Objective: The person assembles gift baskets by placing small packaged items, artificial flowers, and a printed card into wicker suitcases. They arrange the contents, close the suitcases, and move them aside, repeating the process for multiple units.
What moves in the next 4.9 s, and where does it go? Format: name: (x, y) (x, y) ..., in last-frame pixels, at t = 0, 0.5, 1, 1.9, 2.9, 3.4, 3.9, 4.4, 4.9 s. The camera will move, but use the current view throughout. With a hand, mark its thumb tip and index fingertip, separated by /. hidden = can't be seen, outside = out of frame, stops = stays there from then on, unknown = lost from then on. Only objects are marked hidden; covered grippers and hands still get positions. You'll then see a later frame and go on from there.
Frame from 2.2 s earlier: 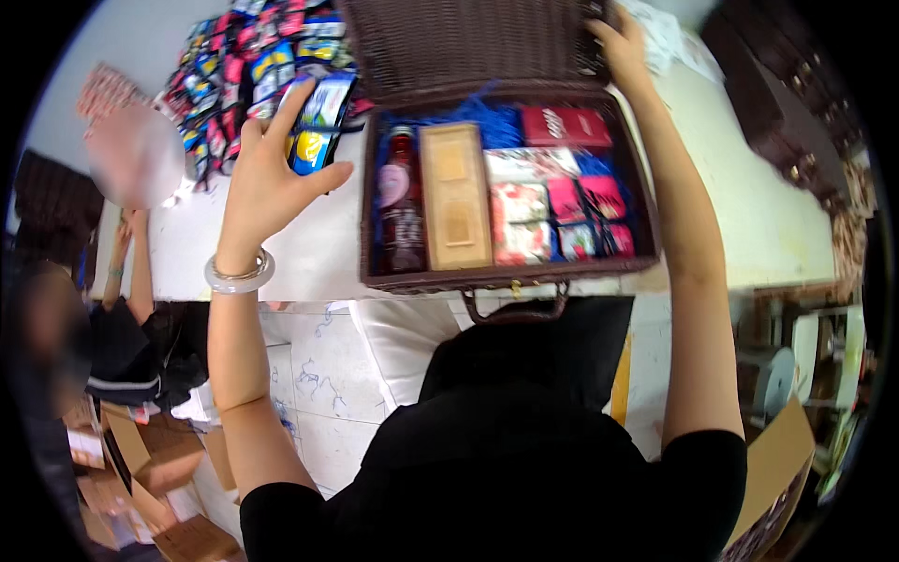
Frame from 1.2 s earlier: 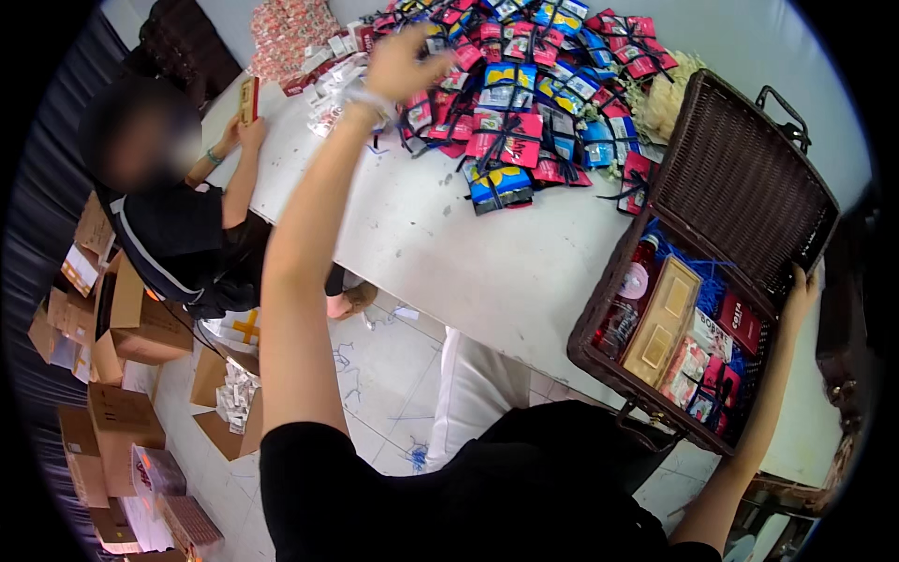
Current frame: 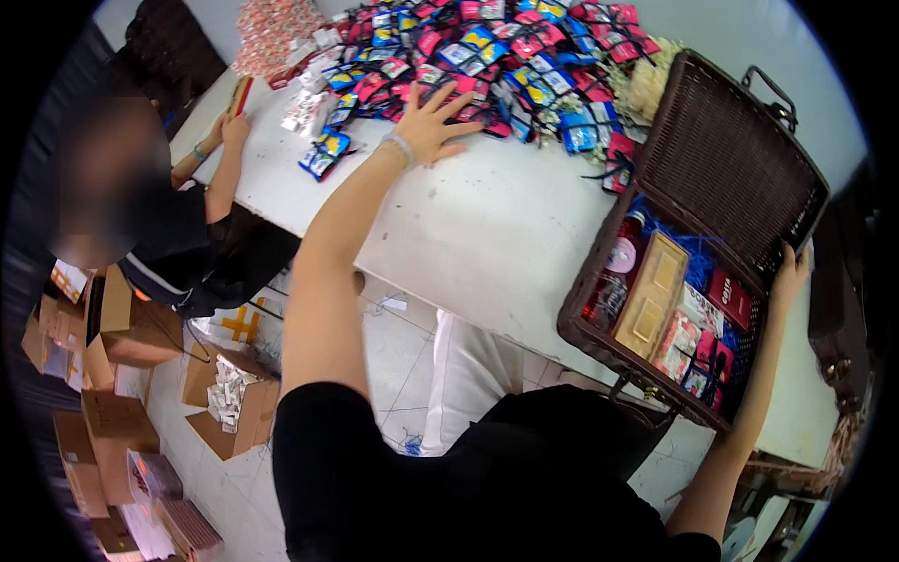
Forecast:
brown wicker suitcase: (681, 281) (682, 284) (687, 288) (682, 299) (665, 294) (662, 294) (674, 295) stops
pink ribbon-tied packet bundle: (618, 163) (618, 163) (618, 163) (638, 99) hidden hidden hidden hidden hidden
cream artificial rose: hidden hidden hidden hidden (618, 62) (693, 237) (692, 234) (694, 235) (691, 245)
left hand: (462, 147)/(480, 125) (513, 122)/(525, 96) (544, 144)/(561, 112) (608, 106)/(631, 66) (626, 68)/(623, 63) (683, 242)/(689, 237) (684, 231)/(687, 225) (681, 234)/(684, 230) (682, 246)/(685, 239)
right hand: (788, 243)/(796, 231) (791, 257)/(800, 242) (792, 260)/(802, 246) (796, 284)/(805, 270) (793, 272)/(801, 261) (793, 271)/(799, 260) (707, 271)/(703, 257) (697, 254)/(700, 240) (697, 252)/(701, 239)

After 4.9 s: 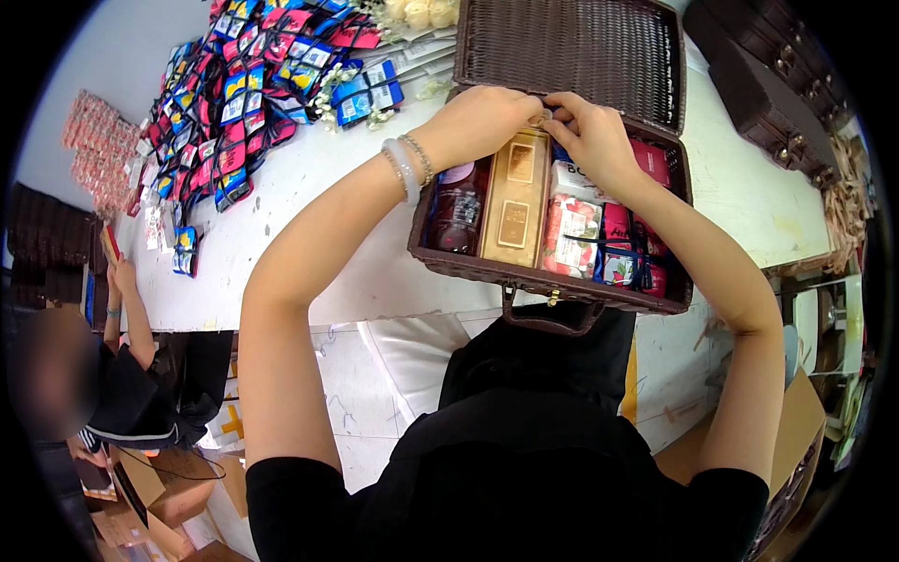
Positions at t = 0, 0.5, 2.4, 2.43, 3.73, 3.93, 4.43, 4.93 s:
brown wicker suitcase: (556, 183) (556, 183) (556, 183) (556, 183) (556, 183) (556, 183) (556, 183) (559, 147)
cream artificial rose: (541, 118) (506, 118) (523, 115) (523, 115) (523, 115) (523, 115) hidden hidden
small white flower sprig: hidden (335, 89) (641, 211) (643, 211) (603, 215) stops
printed wedding card: hidden hidden hidden hidden (739, 27) (739, 64) (486, 162) (510, 174)
left hand: (527, 125)/(527, 117) (383, 113)/(369, 101) (581, 262)/(592, 239) (582, 261)/(592, 238) (565, 274)/(582, 244) (562, 171)/(576, 136) (471, 139)/(433, 59) (520, 233)/(536, 158)
right hand: (550, 121)/(549, 105) (536, 119)/(530, 115) (659, 208)/(640, 199) (655, 203)/(637, 195) (769, 69)/(762, 67) (789, 131)/(782, 126) (554, 266)/(560, 216) (674, 74)/(653, 81)

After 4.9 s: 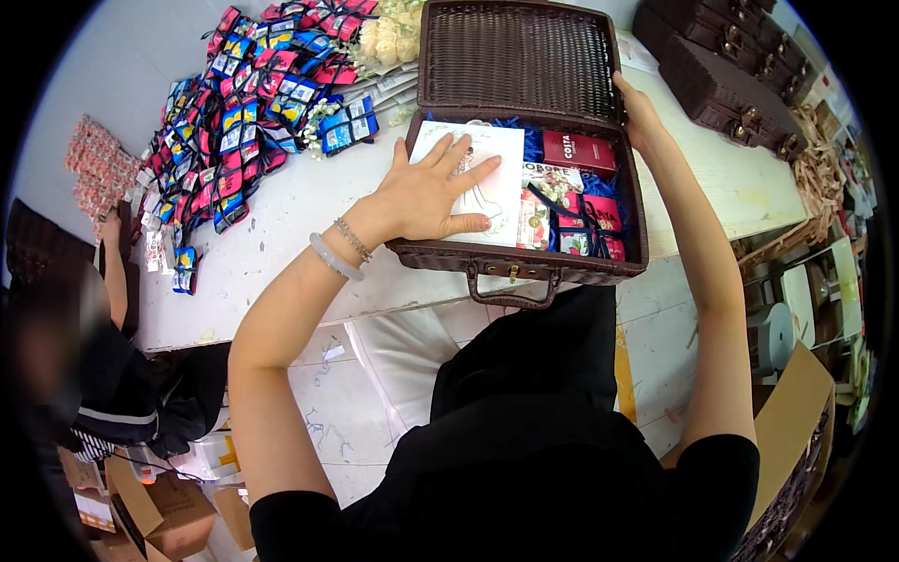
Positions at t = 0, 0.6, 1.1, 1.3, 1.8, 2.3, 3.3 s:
brown wicker suitcase: (523, 162) (513, 203) (641, 189) (708, 175) (727, 144) stops
printed wedding card: (471, 180) (459, 197) hidden hidden hidden hidden hidden
left hand: (481, 227)/(490, 161) (294, 169)/(342, 159) (550, 191)/(528, 160) (697, 172)/(640, 129) (685, 174)/(662, 130) (412, 142)/(408, 122) (421, 361)/(425, 361)
right hand: (614, 74)/(598, 86) (705, 135)/(663, 111) (738, 275)/(732, 248) (779, 233)/(772, 218) (806, 204)/(812, 208) (460, 99)/(463, 88) (473, 155)/(465, 155)

